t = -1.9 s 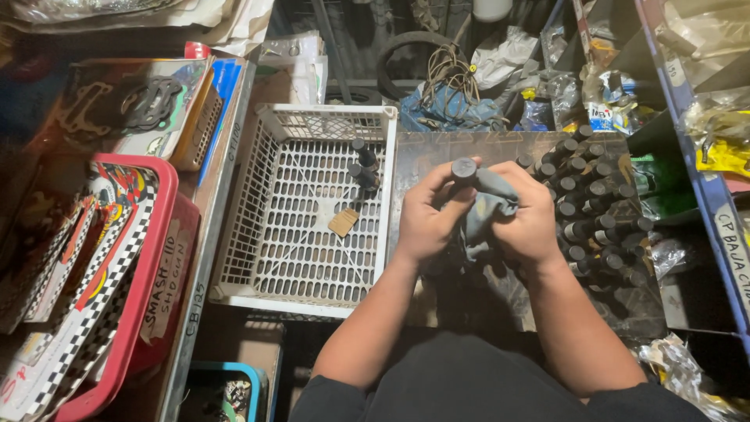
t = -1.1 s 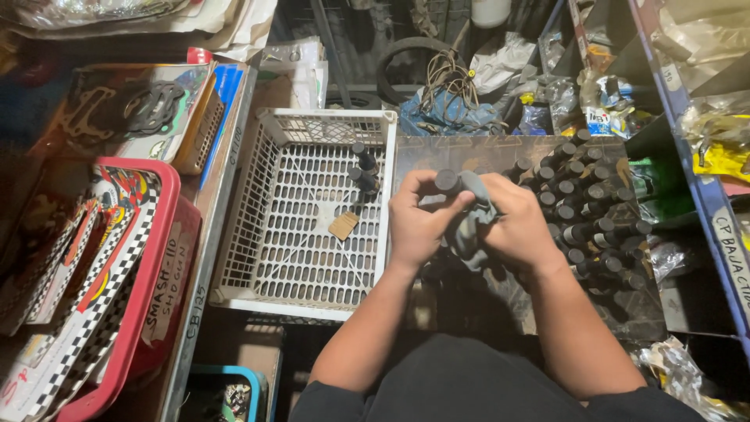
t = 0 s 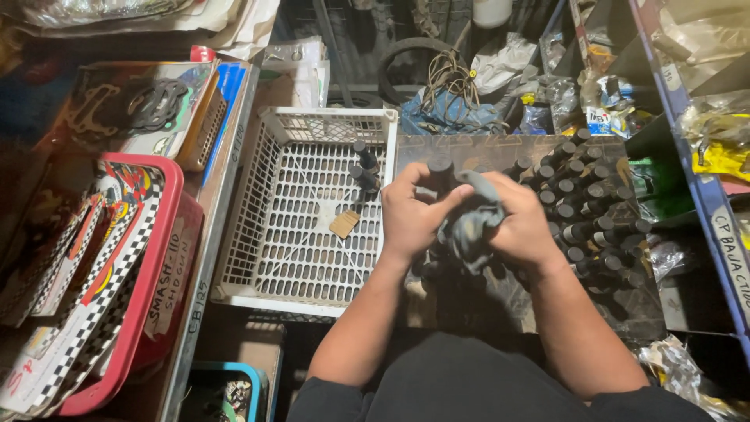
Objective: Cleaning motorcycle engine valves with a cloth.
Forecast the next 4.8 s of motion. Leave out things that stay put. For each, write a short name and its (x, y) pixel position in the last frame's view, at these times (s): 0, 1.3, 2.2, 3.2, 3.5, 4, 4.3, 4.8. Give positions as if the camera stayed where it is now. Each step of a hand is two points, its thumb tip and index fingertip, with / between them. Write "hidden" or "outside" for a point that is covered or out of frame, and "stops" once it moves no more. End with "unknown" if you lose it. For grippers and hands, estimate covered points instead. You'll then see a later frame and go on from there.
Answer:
small dark bottle with black cap: (443, 184) (470, 187) (463, 204) (461, 198) (445, 183) (461, 199) (457, 189) (452, 193)
left hand: (467, 189)/(444, 181) (469, 196)/(474, 171) (480, 208)/(466, 192) (464, 199)/(479, 183) (467, 194)/(454, 180) (474, 207)/(473, 186) (481, 200)/(462, 184) (473, 195)/(457, 181)
right hand: (458, 211)/(461, 195) (462, 208)/(467, 197) (463, 208)/(459, 208) (469, 228)/(469, 219) (465, 201)/(468, 199) (458, 215)/(464, 207) (466, 195)/(454, 201) (467, 203)/(472, 202)

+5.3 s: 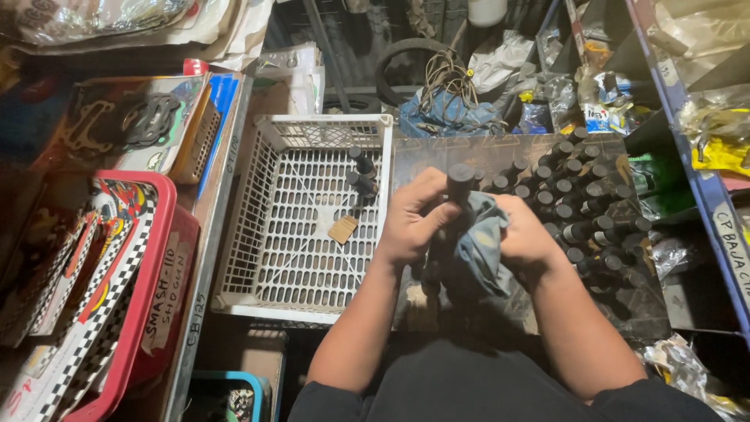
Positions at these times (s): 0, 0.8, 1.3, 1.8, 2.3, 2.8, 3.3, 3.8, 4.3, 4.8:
grey-blue cloth: (483, 238) (453, 236) (377, 202) (362, 212) (353, 203) (370, 206) (372, 206) (456, 197) (474, 204) (473, 205)
small dark bottle with black cap: (457, 195) (433, 204) (335, 203) (332, 207) (341, 203) (340, 205) (355, 203) (372, 200) stops
left hand: (465, 204)/(469, 186) (448, 207)/(437, 187) (355, 206)/(336, 187) (337, 217)/(333, 201) (343, 212)/(340, 203) (351, 206)/(334, 197) (360, 195)/(349, 185) (445, 184)/(438, 173) (463, 194)/(458, 184) (456, 188)/(459, 180)
right hand: (465, 245)/(468, 232) (435, 225)/(447, 227) (385, 208)/(354, 186) (348, 206)/(346, 192) (355, 201)/(355, 194) (368, 197)/(366, 183) (372, 200)/(367, 185) (459, 185)/(456, 166) (477, 192)/(481, 181) (481, 193)/(483, 178)

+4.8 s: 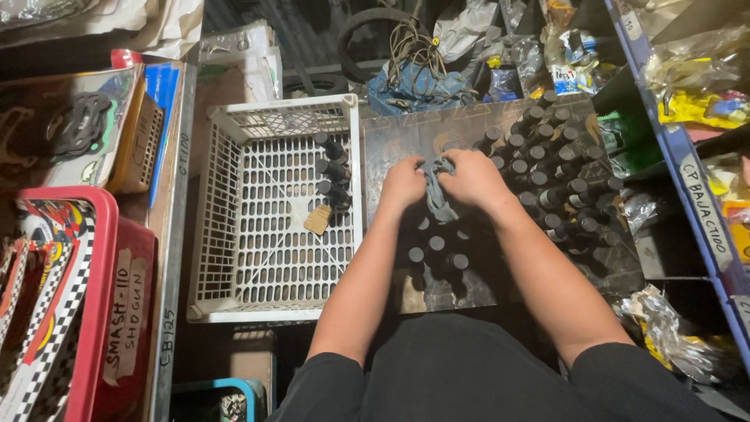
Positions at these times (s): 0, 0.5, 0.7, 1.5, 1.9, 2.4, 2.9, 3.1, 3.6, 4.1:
grey-blue cloth: (437, 188) (435, 165) (439, 162) (472, 154) (447, 176) (459, 178) (456, 173) (439, 186) (433, 186) (452, 173)
small dark bottle with black cap: hidden hidden (415, 152) (436, 166) (424, 154) (437, 157) (430, 149) (418, 140) (407, 154) (423, 146)
left hand: (419, 170)/(422, 162) (412, 157)/(408, 134) (417, 160)/(417, 135) (443, 168)/(444, 132) (424, 158)/(419, 116) (433, 159)/(434, 122) (417, 151)/(424, 117) (409, 146)/(411, 114) (411, 164)/(396, 135) (416, 152)/(428, 139)
right hand: (444, 175)/(445, 158) (430, 165)/(438, 137) (438, 164)/(440, 137) (475, 147)/(493, 123) (426, 183)/(433, 148) (444, 172)/(449, 153) (450, 170)/(447, 150) (435, 193)/(435, 182) (434, 186)/(438, 164) (440, 178)/(461, 169)

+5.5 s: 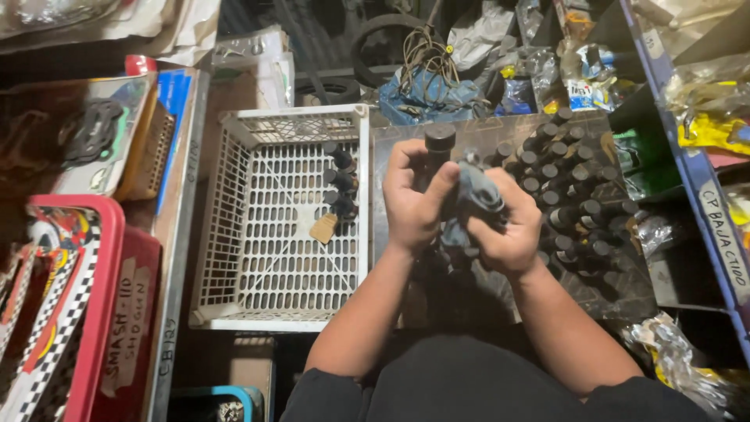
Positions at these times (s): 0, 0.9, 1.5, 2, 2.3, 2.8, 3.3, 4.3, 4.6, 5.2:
grey-blue cloth: (472, 202) (475, 194) (487, 215) (489, 221) (479, 210) (473, 228) (484, 213) (468, 219) (467, 218) (475, 217)
small dark bottle with black cap: (436, 161) (441, 173) (458, 199) (478, 202) (446, 190) (460, 205) (464, 199) (447, 178) (440, 191) (458, 199)
left hand: (459, 167)/(441, 152) (442, 180)/(462, 170) (488, 208)/(467, 195) (477, 212)/(491, 200) (453, 204)/(463, 187) (457, 208)/(464, 189) (457, 201)/(475, 184) (463, 182)/(458, 183) (442, 188)/(450, 193) (446, 197)/(455, 187)
right hand: (458, 207)/(467, 195) (467, 200)/(461, 187) (481, 204)/(469, 203) (520, 216)/(454, 208) (457, 244)/(459, 220) (448, 270)/(440, 206) (492, 219)/(450, 205) (455, 233)/(459, 214) (456, 230)/(454, 215) (474, 217)/(471, 215)

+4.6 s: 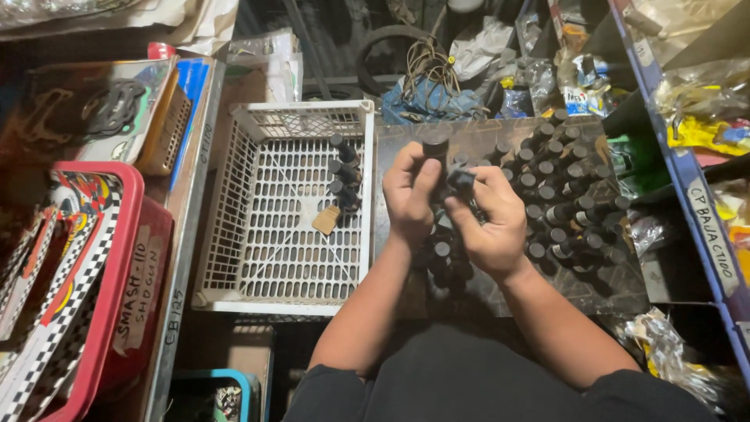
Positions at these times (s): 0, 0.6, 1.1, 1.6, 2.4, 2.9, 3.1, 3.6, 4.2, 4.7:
grey-blue cloth: (458, 188) (465, 187) (491, 188) (471, 186) (465, 184) (467, 190) (483, 171) (471, 181) stops
small dark bottle with black cap: (434, 161) (450, 169) (468, 173) (460, 167) (448, 162) (447, 159) (459, 163) (442, 159) (452, 155) (446, 148)
left hand: (435, 157)/(442, 164) (439, 166)/(448, 159) (463, 166)/(470, 155) (452, 163)/(463, 151) (446, 169)/(442, 160) (434, 155)/(448, 149) (482, 181)/(463, 168) (464, 167)/(456, 145) (460, 165)/(462, 150) (450, 160)/(453, 151)
right hand: (447, 198)/(446, 185) (465, 187)/(462, 185) (477, 167)/(469, 170) (459, 177)/(464, 178) (454, 191)/(457, 177) (457, 195)/(458, 196) (475, 178)/(467, 175) (467, 182)/(463, 177) (464, 183)/(465, 176) (466, 178)/(457, 176)

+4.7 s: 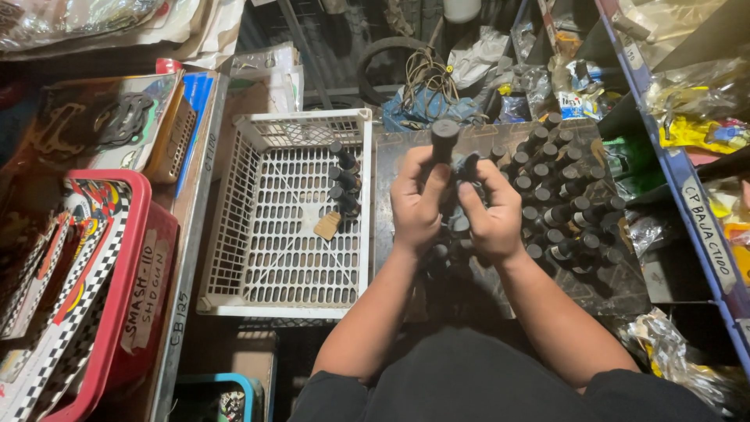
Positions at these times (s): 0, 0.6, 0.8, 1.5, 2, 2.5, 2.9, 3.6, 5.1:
grey-blue cloth: (466, 178) (458, 185) (461, 182) (448, 181) (454, 178) (452, 172) (454, 174) (440, 157) (445, 171)
small dark bottle with black cap: (441, 152) (426, 148) (436, 147) (416, 150) (419, 151) (422, 153) (426, 152) (410, 136) (418, 151)
left hand: (445, 163)/(448, 155) (444, 161)/(438, 146) (444, 161)/(444, 142) (429, 157)/(431, 134) (421, 157)/(428, 132) (415, 155)/(436, 132) (415, 150)/(444, 132) (417, 140)/(421, 137) (422, 154)/(431, 148)
right hand: (461, 181)/(452, 179) (451, 183)/(452, 180) (456, 176)/(456, 173) (434, 190)/(444, 200) (453, 172)/(453, 180) (452, 167)/(446, 165) (452, 166)/(447, 169) (431, 171)/(438, 169) (452, 164)/(446, 176)

